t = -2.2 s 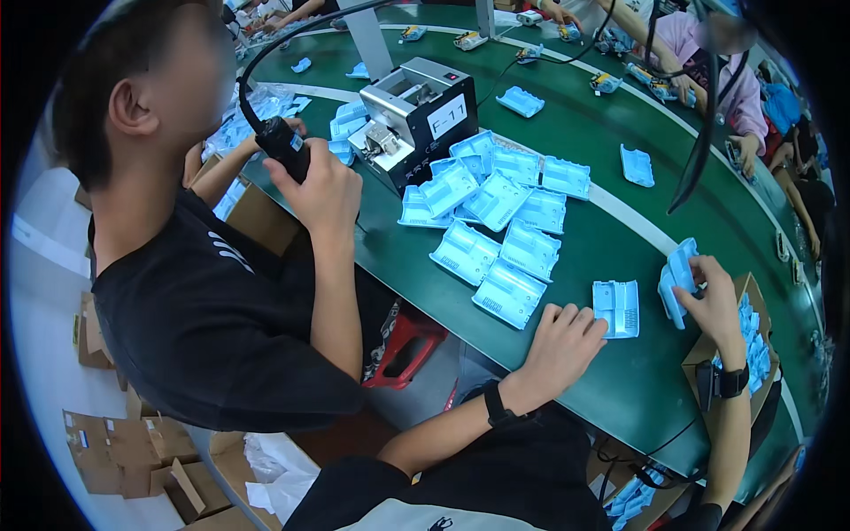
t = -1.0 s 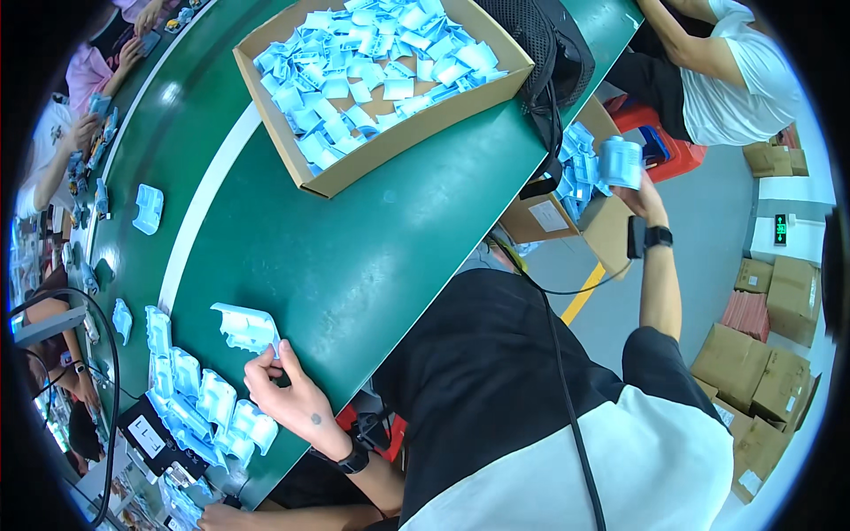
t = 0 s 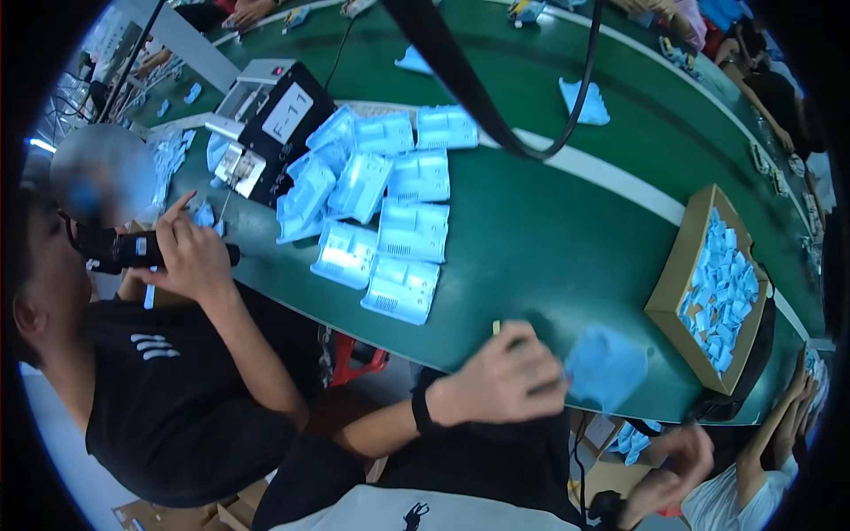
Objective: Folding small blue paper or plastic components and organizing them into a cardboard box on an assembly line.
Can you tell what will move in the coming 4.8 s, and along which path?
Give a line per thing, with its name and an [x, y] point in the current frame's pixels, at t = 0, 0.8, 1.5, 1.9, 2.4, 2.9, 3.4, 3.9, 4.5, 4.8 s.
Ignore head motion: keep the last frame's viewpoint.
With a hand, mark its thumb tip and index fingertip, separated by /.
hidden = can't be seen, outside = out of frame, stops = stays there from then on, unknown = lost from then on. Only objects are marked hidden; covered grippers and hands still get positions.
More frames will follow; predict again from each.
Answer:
blue plastic shell: [584, 102] [584, 102] [611, 119] [527, 239] [522, 253] [515, 259] [486, 269] stops
blue plastic shell: [417, 60] [417, 60] [417, 60] [417, 60] [488, 77] [614, 240] [591, 256] [562, 287] [559, 291] [560, 298]
small blue plastic flap: hidden hidden hidden hidden hidden hidden hidden [687, 303] [618, 319] [573, 303]
left hand: [552, 378]/[552, 381] [591, 326]/[623, 309] [591, 134]/[595, 117] [536, 271]/[531, 249] [548, 287]/[544, 257] [551, 302]/[538, 268] [561, 305]/[578, 272] [539, 320]/[550, 306] [538, 323]/[542, 310] [544, 329]/[545, 319]
right hand: [674, 465]/[701, 431] [637, 436]/[635, 437] [727, 440]/[733, 410] [575, 134]/[568, 116] [508, 67]/[504, 56] [640, 210]/[642, 205] [705, 282]/[710, 272] [690, 317]/[692, 307] [631, 314]/[627, 307] [578, 302]/[579, 294]

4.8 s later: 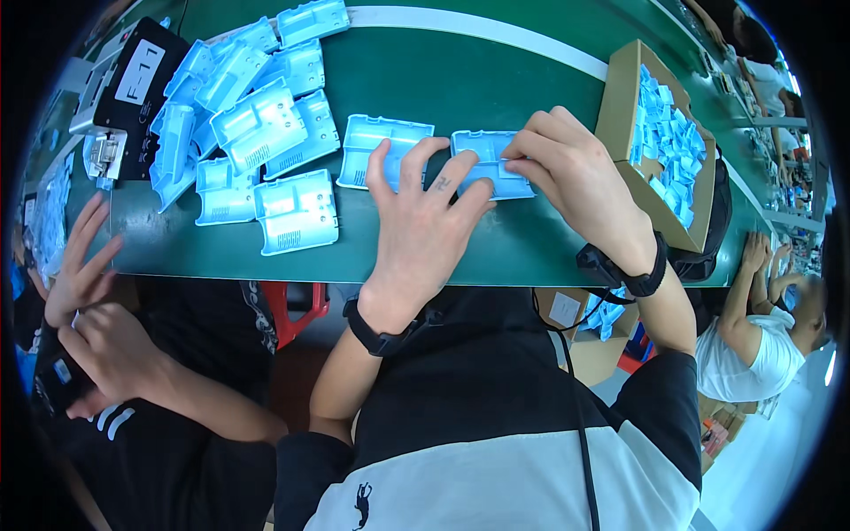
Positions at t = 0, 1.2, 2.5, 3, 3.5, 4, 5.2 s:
blue plastic shell: [385, 150] [385, 150] [471, 179] [467, 176] [464, 177] [461, 157] [529, 187]
blue plastic shell: [491, 163] [556, 133] [556, 133] [556, 133] [552, 148] [549, 160] [567, 141]
left hand: [482, 206]/[480, 192] [492, 206]/[505, 170] [474, 218]/[471, 173] unknown
right hand: [514, 166]/[513, 155] [600, 110]/[604, 103] [505, 184]/[499, 171] [505, 177]/[500, 171] [497, 177]/[499, 161] [546, 156]/[557, 144] [574, 181]/[585, 173]

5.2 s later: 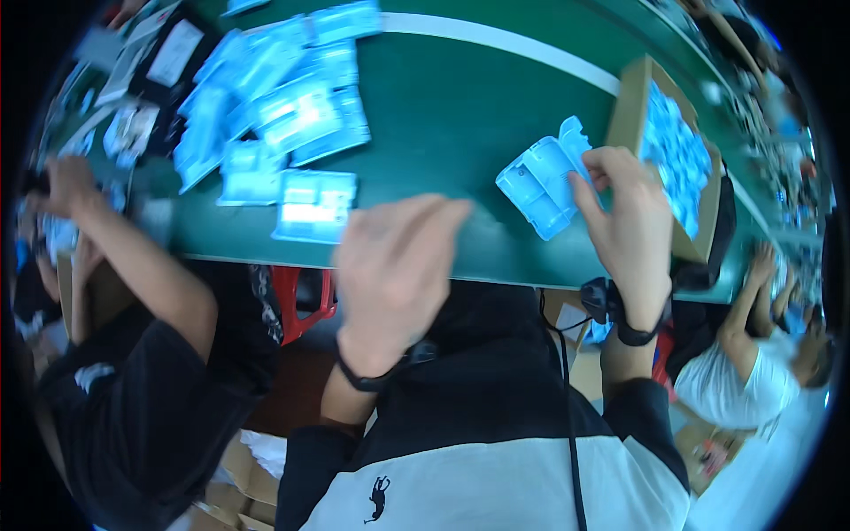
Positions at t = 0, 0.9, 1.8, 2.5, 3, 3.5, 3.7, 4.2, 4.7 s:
blue plastic shell: [315, 206] [289, 189] [410, 181] [473, 176] [463, 178] [493, 191] [496, 189] [496, 187] [611, 358]
blue plastic shell: [297, 113] [297, 113] [297, 113] [297, 113] [297, 113] [297, 113] [297, 113] [297, 113] [280, 106]
small blue plastic flap: hidden hidden hidden [648, 172] [660, 206] [519, 195] [503, 184] [500, 181] hidden
left hand: [431, 222]/[442, 206] [268, 187]/[261, 176] [433, 232]/[426, 188] [304, 144]/[300, 130] [439, 203]/[454, 170] [481, 228]/[480, 185] [487, 229]/[483, 186] [486, 232]/[485, 187] [283, 139]/[268, 108]
right hand: [580, 183]/[591, 175] [619, 280]/[622, 283] [713, 340]/[711, 333] [649, 179]/[655, 176] [664, 198]/[664, 197] [539, 199]/[539, 189] [520, 188]/[521, 179] [511, 187]/[516, 181] [618, 360]/[617, 358]

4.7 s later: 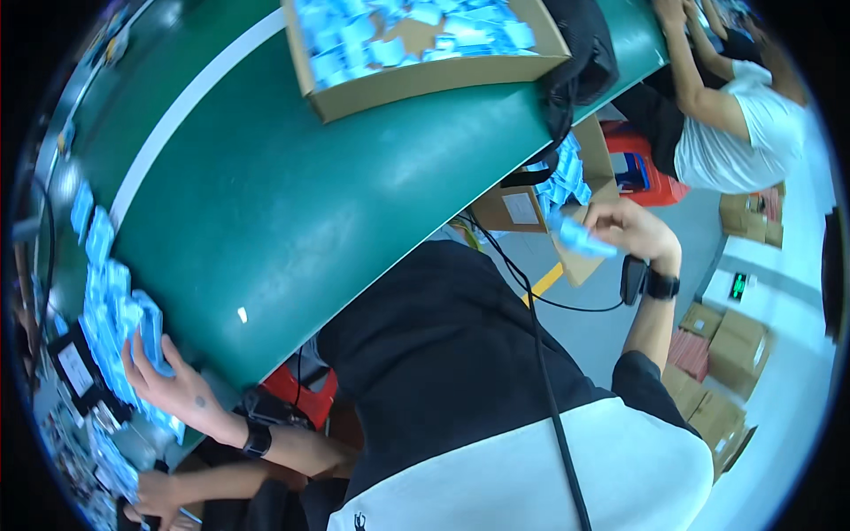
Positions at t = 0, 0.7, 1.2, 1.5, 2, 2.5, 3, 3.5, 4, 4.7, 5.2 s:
blue plastic shell: [137, 323] [154, 290] [148, 308] [240, 286] [296, 233] [285, 251] [282, 247] [319, 239] hidden hidden hidden
blue plastic shell: [153, 332] [153, 332] [153, 332] [153, 332] [153, 332] [153, 332] [153, 332] [153, 332] [173, 301] [176, 307] [170, 319]
small blue plastic flap: hidden hidden hidden [409, 41] [378, 101] [311, 192] [289, 239] hidden hidden hidden hidden
left hand: [160, 332]/[136, 326] [190, 302]/[178, 303] [184, 319]/[174, 316] [276, 309]/[259, 306] [317, 281]/[293, 267] [313, 282]/[291, 283] [315, 275]/[293, 282] [300, 289]/[281, 282] [220, 309]/[199, 301] [224, 320]/[201, 314] [215, 330]/[184, 322]
right hand: [585, 237]/[585, 235] [572, 132]/[576, 125] [601, 42]/[596, 31] [415, 46]/[420, 30] [374, 113]/[373, 90] [333, 189]/[321, 179] [304, 231]/[297, 226] [379, 195]/[379, 184] [566, 98]/[553, 82] [625, 15]/outside [429, 18]/[421, 6]

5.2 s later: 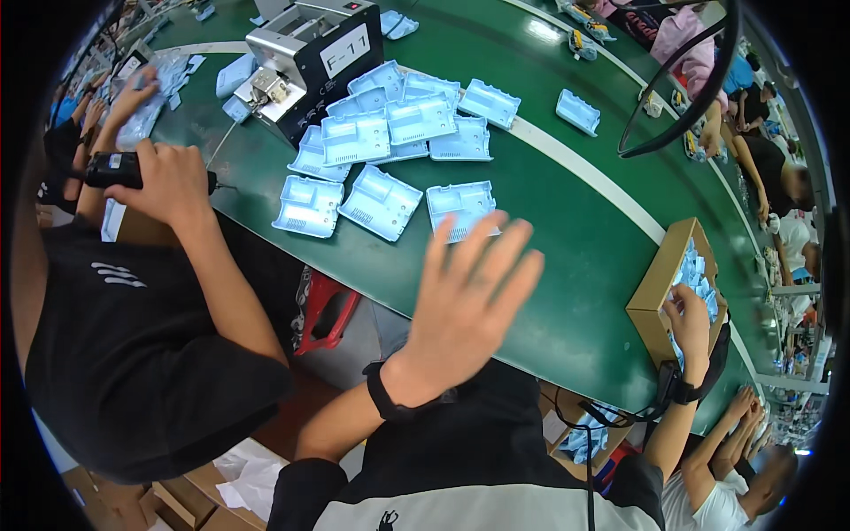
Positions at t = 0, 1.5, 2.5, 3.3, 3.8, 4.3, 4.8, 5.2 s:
blue plastic shell: [462, 210] [462, 210] [462, 210] [462, 210] [462, 210] [458, 209] [470, 244] [470, 231]
blue plastic shell: [578, 112] [581, 309] [572, 283] [568, 309] [602, 425] hidden hidden hidden
left hand: [506, 284]/[520, 258] [540, 338]/[540, 328] [542, 346]/[543, 332] [556, 339]/[556, 331] [446, 246]/[447, 213] [438, 259]/[449, 231] [459, 279]/[464, 267] [467, 271]/[464, 261]
right hand: [667, 303]/[671, 293] [579, 324]/[584, 316] [585, 333]/[590, 327] [591, 323]/[599, 317] [581, 443]/[579, 445] [602, 431]/[607, 428] [712, 413]/[716, 410] [666, 313]/[672, 310]

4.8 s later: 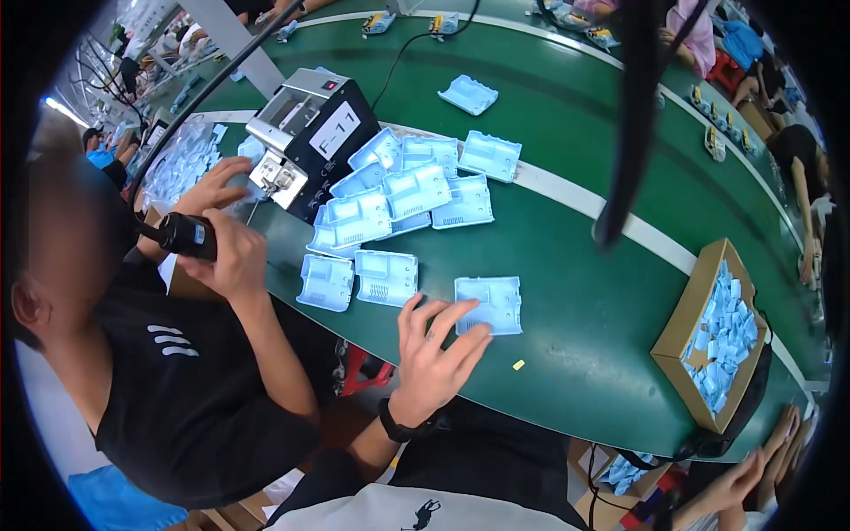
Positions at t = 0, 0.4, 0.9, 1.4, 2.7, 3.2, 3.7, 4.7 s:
blue plastic shell: [487, 304] [488, 294] [501, 301] [529, 330] [539, 325] [650, 301] [663, 302] [663, 302]
blue plastic shell: [417, 190] [417, 190] [417, 190] [417, 190] [417, 190] [417, 190] [535, 273] [539, 332]
small blue plastic flap: hidden hidden [721, 372] [610, 357] [552, 325] hidden hidden hidden
small blue plastic flap: hidden hidden hidden hidden hidden hidden [716, 350] [626, 334]
left hand: [482, 335]/[484, 325] [489, 328]/[482, 320] [491, 333]/[486, 326] [515, 363]/[514, 354] [529, 360]/[528, 350] [484, 265]/[493, 250] [522, 287]/[529, 276] [526, 354]/[528, 338]
right hand: [748, 457]/[754, 453] [707, 353]/[713, 349] [717, 372]/[720, 377] [616, 368]/[617, 357] [565, 333]/[564, 325] [673, 320]/[680, 307] [709, 362]/[715, 347] [625, 343]/[621, 321]

